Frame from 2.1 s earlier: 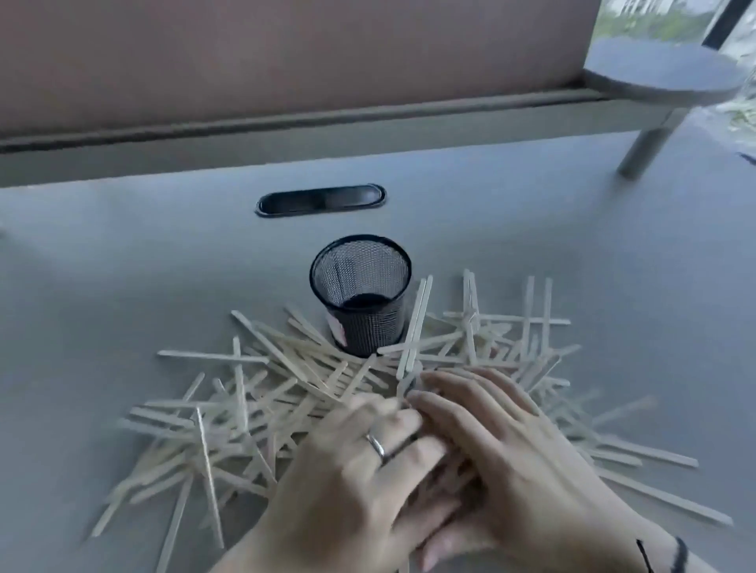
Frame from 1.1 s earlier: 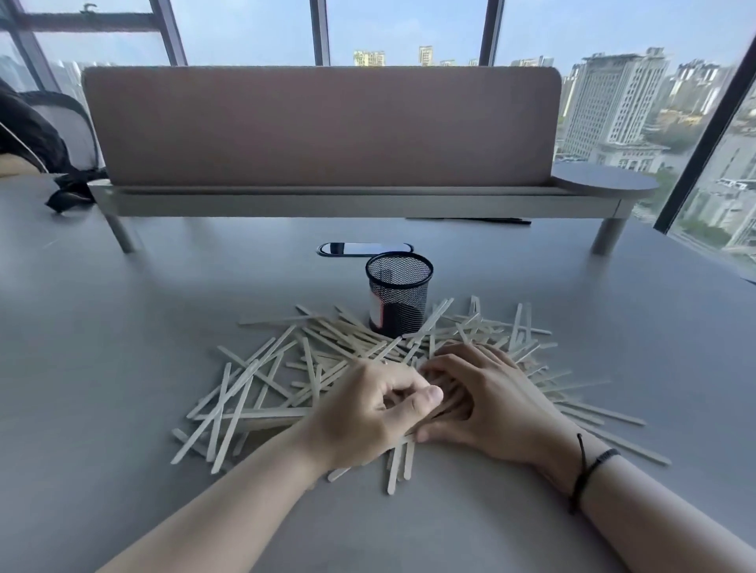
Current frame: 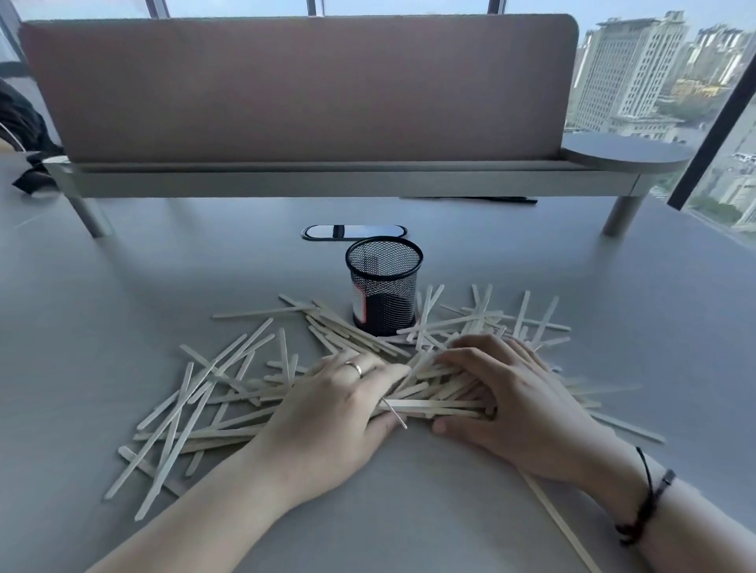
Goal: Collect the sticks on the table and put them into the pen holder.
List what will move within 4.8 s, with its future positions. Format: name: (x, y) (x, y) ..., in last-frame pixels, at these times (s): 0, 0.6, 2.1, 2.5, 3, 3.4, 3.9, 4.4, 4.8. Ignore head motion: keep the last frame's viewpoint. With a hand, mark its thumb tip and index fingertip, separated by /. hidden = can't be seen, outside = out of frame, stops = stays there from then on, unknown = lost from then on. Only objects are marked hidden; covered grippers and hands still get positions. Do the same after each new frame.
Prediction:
pile of wooden sticks: (396, 384) (391, 378) (362, 394) stops
bunch of wooden sticks: (472, 396) (465, 377) (442, 384) (454, 367) (468, 297) (443, 358) (422, 178) (396, 268) (396, 268)
bunch of wooden sticks: (360, 399) (342, 385) (298, 350) (287, 358) (286, 363) (302, 368) (288, 360) (279, 352) (367, 199)
left hand: (403, 413)/(408, 368) (342, 399)/(385, 346) (325, 322)/(319, 325) (310, 303)/(289, 357) (312, 304)/(292, 378) (343, 321)/(307, 386) (322, 313)/(296, 384) (305, 287)/(273, 357) (362, 123)/(378, 181)
right hand: (435, 430)/(435, 358) (446, 397)/(443, 362) (422, 395)/(427, 379) (431, 368)/(428, 288) (413, 289)/(477, 333) (384, 318)/(423, 384) (389, 97)/(412, 153) (440, 266)/(446, 229) (461, 357)/(460, 335)

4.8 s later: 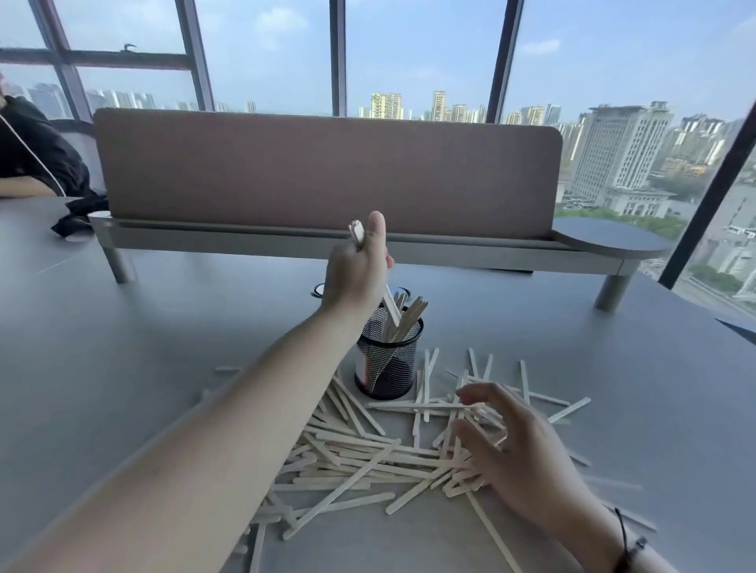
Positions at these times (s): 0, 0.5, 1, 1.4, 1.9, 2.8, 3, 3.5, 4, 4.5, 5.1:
pile of wooden sticks: (366, 451) (366, 451) (365, 460) (380, 451) (383, 441) (381, 439) (384, 433) (386, 430) (373, 443) stops
bunch of wooden sticks: (376, 274) (385, 334) hidden hidden hidden hidden hidden hidden hidden hidden hidden
bunch of wooden sticks: hidden hidden hidden hidden (453, 431) (474, 423) (476, 419) (485, 408) (483, 414) (482, 407) (472, 417)
bunch of wooden sticks: hidden hidden hidden hidden hidden hidden (320, 434) (309, 432) (290, 428) (277, 422) (266, 402)
left hand: (375, 212)/(386, 261) (327, 368)/(315, 318) (292, 544)/(299, 408) (382, 508)/(357, 412) (404, 484)/(371, 404) (371, 477)/(350, 401) (359, 459)/(345, 403) (332, 445)/(343, 411) (305, 439)/(324, 410) (325, 414)/(301, 412) (304, 365)/(270, 415)
right hand: (456, 427)/(456, 405) (468, 450)/(478, 377) (456, 481)/(463, 406) (433, 480)/(440, 410) (420, 459)/(426, 380) (445, 438)/(467, 414) (468, 432)/(481, 420) (477, 411)/(492, 421) (457, 418)/(492, 419) (482, 416)/(502, 418) (470, 432)/(478, 421)

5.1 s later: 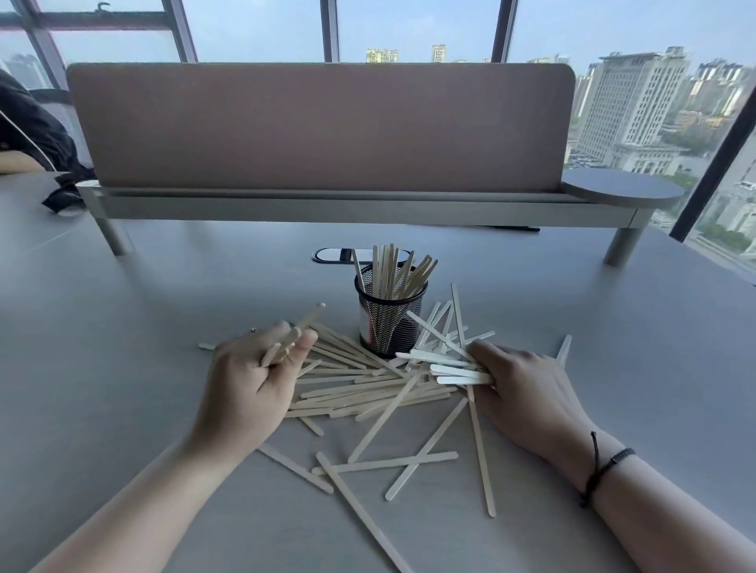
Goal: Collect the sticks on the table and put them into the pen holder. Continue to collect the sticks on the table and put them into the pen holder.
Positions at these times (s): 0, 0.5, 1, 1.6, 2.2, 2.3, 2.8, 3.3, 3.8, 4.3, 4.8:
bunch of wooden sticks: (478, 372) (481, 368) (459, 353) (440, 349) (465, 286) (452, 318) (440, 358) (425, 214) (392, 284) hidden hidden
bunch of wooden sticks: (269, 360) (361, 353) (368, 329) (343, 322) (322, 293) (330, 312) (340, 371) (317, 369) (309, 363) (377, 213) (389, 286)
left hand: (306, 322)/(275, 373) (429, 352)/(364, 379) (466, 351)/(409, 346) (393, 327)/(390, 333) (346, 255)/(346, 299) (359, 270)/(347, 322) (377, 326)/(352, 370) (337, 302)/(306, 366) (306, 288)/(292, 355) (373, 139)/(394, 195) (370, 224)/(358, 217)
right hand: (478, 386)/(485, 375) (479, 381)/(484, 374) (444, 355)/(467, 370) (393, 355)/(433, 369) (422, 270)/(452, 329) (409, 292)/(439, 347) (402, 304)/(428, 353) (418, 126)/(443, 182) (408, 233)/(404, 242) (502, 351)/(502, 359) (492, 368)/(495, 350)

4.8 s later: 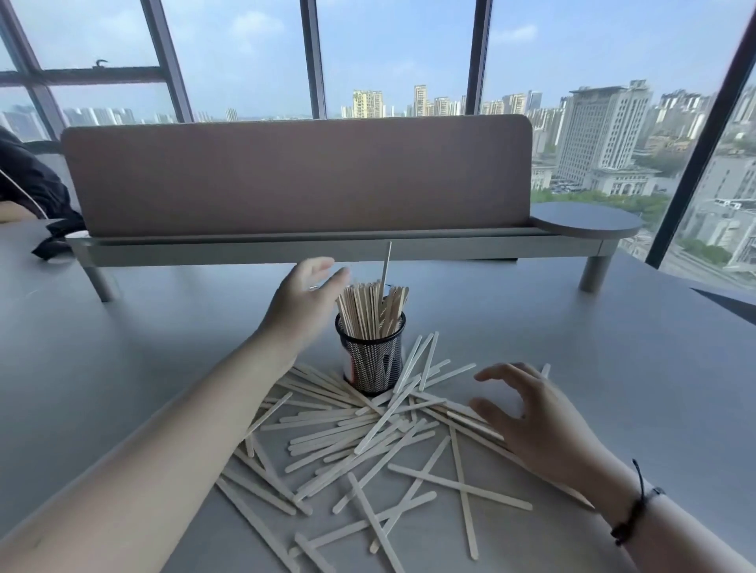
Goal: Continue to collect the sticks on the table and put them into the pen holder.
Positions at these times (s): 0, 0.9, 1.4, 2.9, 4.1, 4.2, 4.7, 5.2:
pile of wooden sticks: (366, 435) (361, 447) (361, 447) (389, 424) (390, 414) (391, 413) (401, 403) (392, 414)
bunch of wooden sticks: hidden hidden hidden (477, 458) (498, 396) (495, 395) (479, 390) (476, 381)
bunch of wooden sticks: hidden hidden hidden (301, 436) (307, 427) (310, 426) (325, 410) (330, 406)
left hand: (347, 268)/(336, 261) (338, 386)/(315, 363) outside/(335, 407) (374, 450)/(366, 399) (371, 443)/(333, 418) (373, 441)/(332, 416) (380, 424)/(332, 406) (371, 414)/(322, 409)
right hand: (471, 402)/(473, 384) (396, 398)/(422, 358) (421, 513)/(431, 375) (430, 448)/(463, 368) (455, 372)/(484, 373) (452, 365)/(480, 372) (442, 356)/(472, 384) (429, 352)/(473, 389)

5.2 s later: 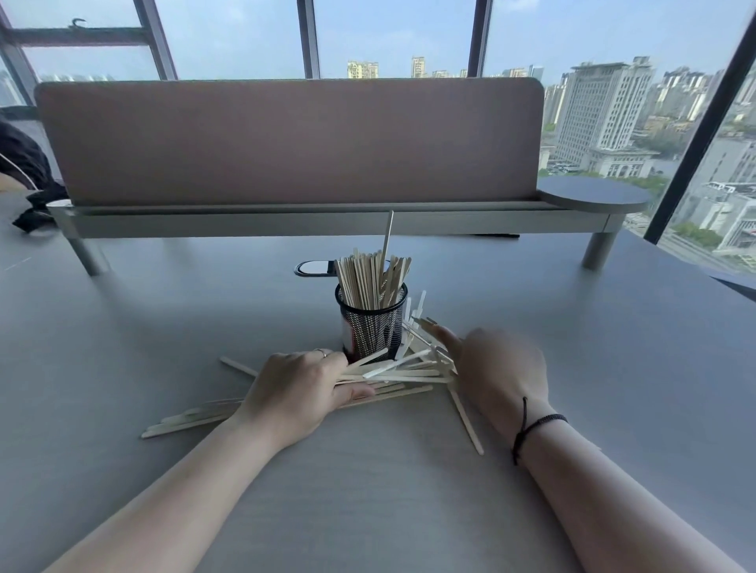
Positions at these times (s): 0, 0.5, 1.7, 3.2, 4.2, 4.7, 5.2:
pile of wooden sticks: (402, 384) (402, 384) (402, 384) (427, 407) (398, 401) stops
bunch of wooden sticks: (478, 357) (474, 343) (356, 275) (365, 299) hidden hidden hidden
bunch of wooden sticks: (331, 380) (314, 369) (319, 381) (311, 385) (286, 318) (273, 232) (359, 320)
left hand: (373, 389)/(323, 384) (355, 376)/(306, 375) (364, 394)/(314, 372) (358, 391)/(306, 386) (325, 305)/(306, 334) (294, 190)/(275, 249) (400, 296)/(367, 336)
right hand: (433, 327)/(477, 364) (431, 319)/(477, 355) (334, 204)/(341, 225) (460, 372)/(443, 338) (447, 381)/(461, 339) (438, 408)/(439, 344) (436, 401)/(440, 346)

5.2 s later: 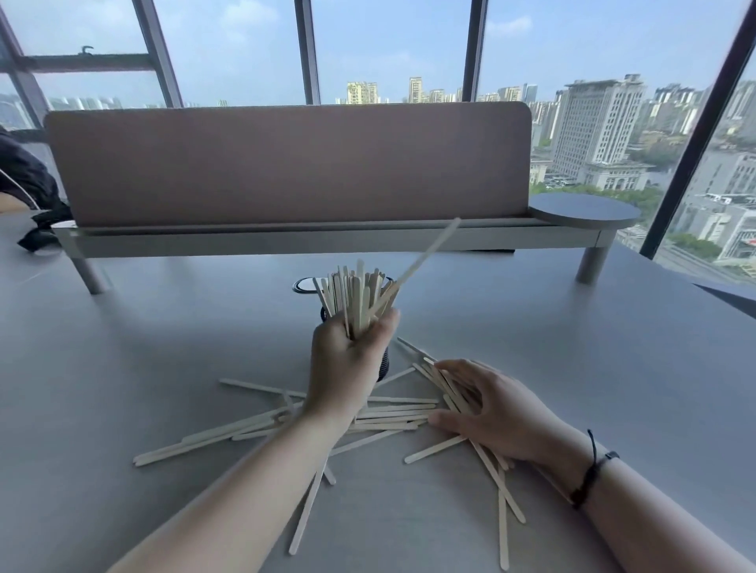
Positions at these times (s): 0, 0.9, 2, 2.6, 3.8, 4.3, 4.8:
pile of wooden sticks: (390, 417) (390, 417) (381, 411) (377, 408) (379, 451) (364, 460) (390, 457)
bunch of wooden sticks: (354, 337) (318, 253) (355, 314) hidden hidden hidden hidden
single wooden stick: (416, 266) (491, 311) (491, 311) (475, 332) (437, 428) hidden hidden
left hand: (393, 313)/(361, 353) (318, 191)/(320, 256) (345, 445)/(323, 361) (354, 431)/(346, 385) (359, 471)/(352, 389) (364, 516)/(366, 382) (358, 474)/(354, 398)
right hand: (431, 418)/(435, 362) (432, 415)/(433, 365) (421, 377)/(428, 348) (471, 324)/(482, 340) (436, 448)/(450, 426) (380, 467)/(384, 431) (479, 543)/(427, 393)

